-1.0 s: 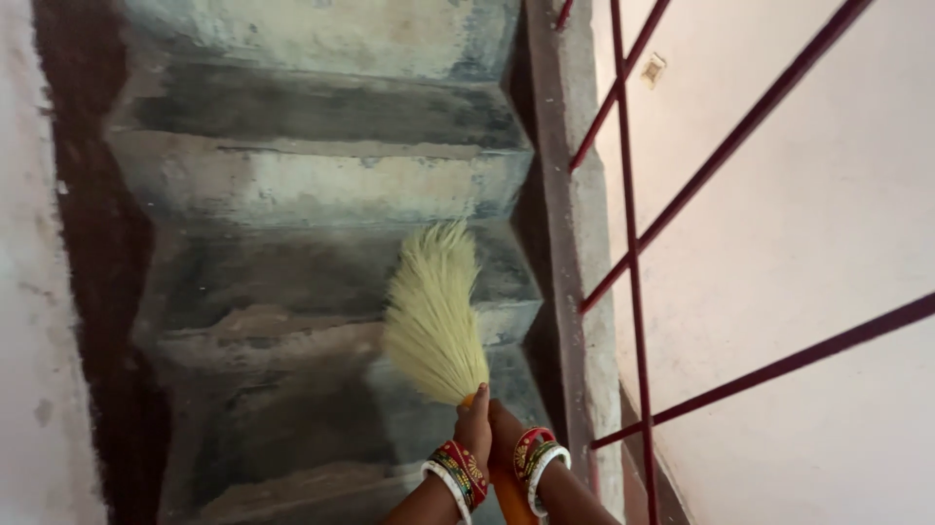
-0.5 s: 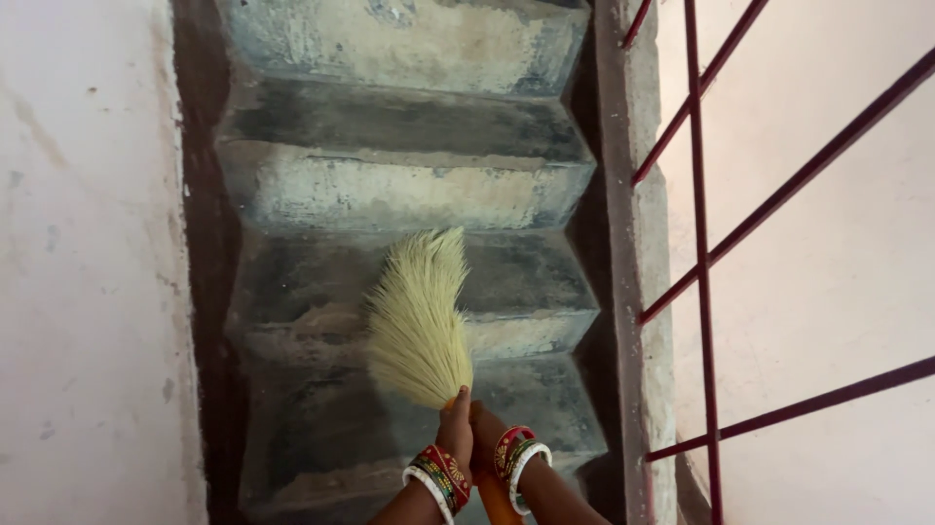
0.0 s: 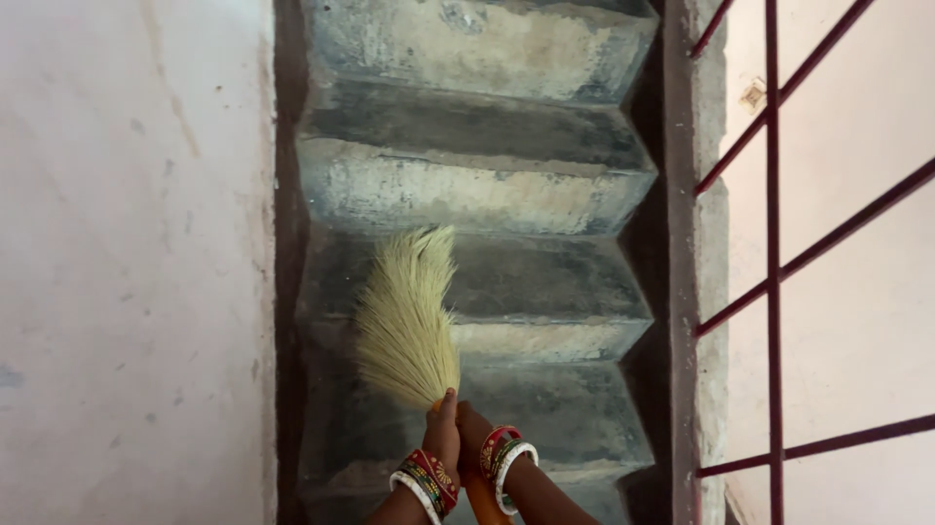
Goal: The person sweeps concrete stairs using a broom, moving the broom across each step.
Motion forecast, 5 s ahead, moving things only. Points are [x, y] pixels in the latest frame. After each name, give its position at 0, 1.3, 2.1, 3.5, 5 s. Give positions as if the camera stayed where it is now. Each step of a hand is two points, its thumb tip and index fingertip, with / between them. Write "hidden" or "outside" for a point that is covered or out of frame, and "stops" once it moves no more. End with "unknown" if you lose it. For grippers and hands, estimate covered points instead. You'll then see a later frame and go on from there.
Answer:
grass broom with orange handle: [425, 369] [426, 374] [440, 377] [516, 377] [579, 359]
left hand: [445, 388]/[452, 404] [456, 395]/[459, 412] [469, 403]/[480, 412] [541, 417]/[537, 430] [603, 412]/[609, 413]
right hand: [448, 470]/[444, 433] [464, 473]/[459, 447] [460, 468]/[473, 425] [510, 464]/[521, 433] [590, 402]/[597, 398]

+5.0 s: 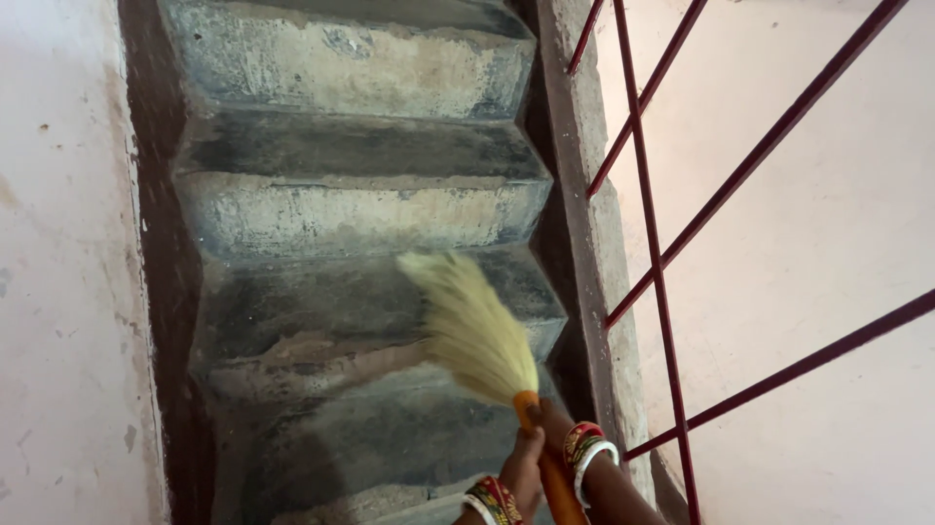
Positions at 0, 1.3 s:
grass broom with orange handle: [507, 373] [478, 358]
left hand: [534, 424]/[542, 423] [480, 398]/[481, 398]
right hand: [524, 415]/[530, 409] [474, 361]/[462, 366]

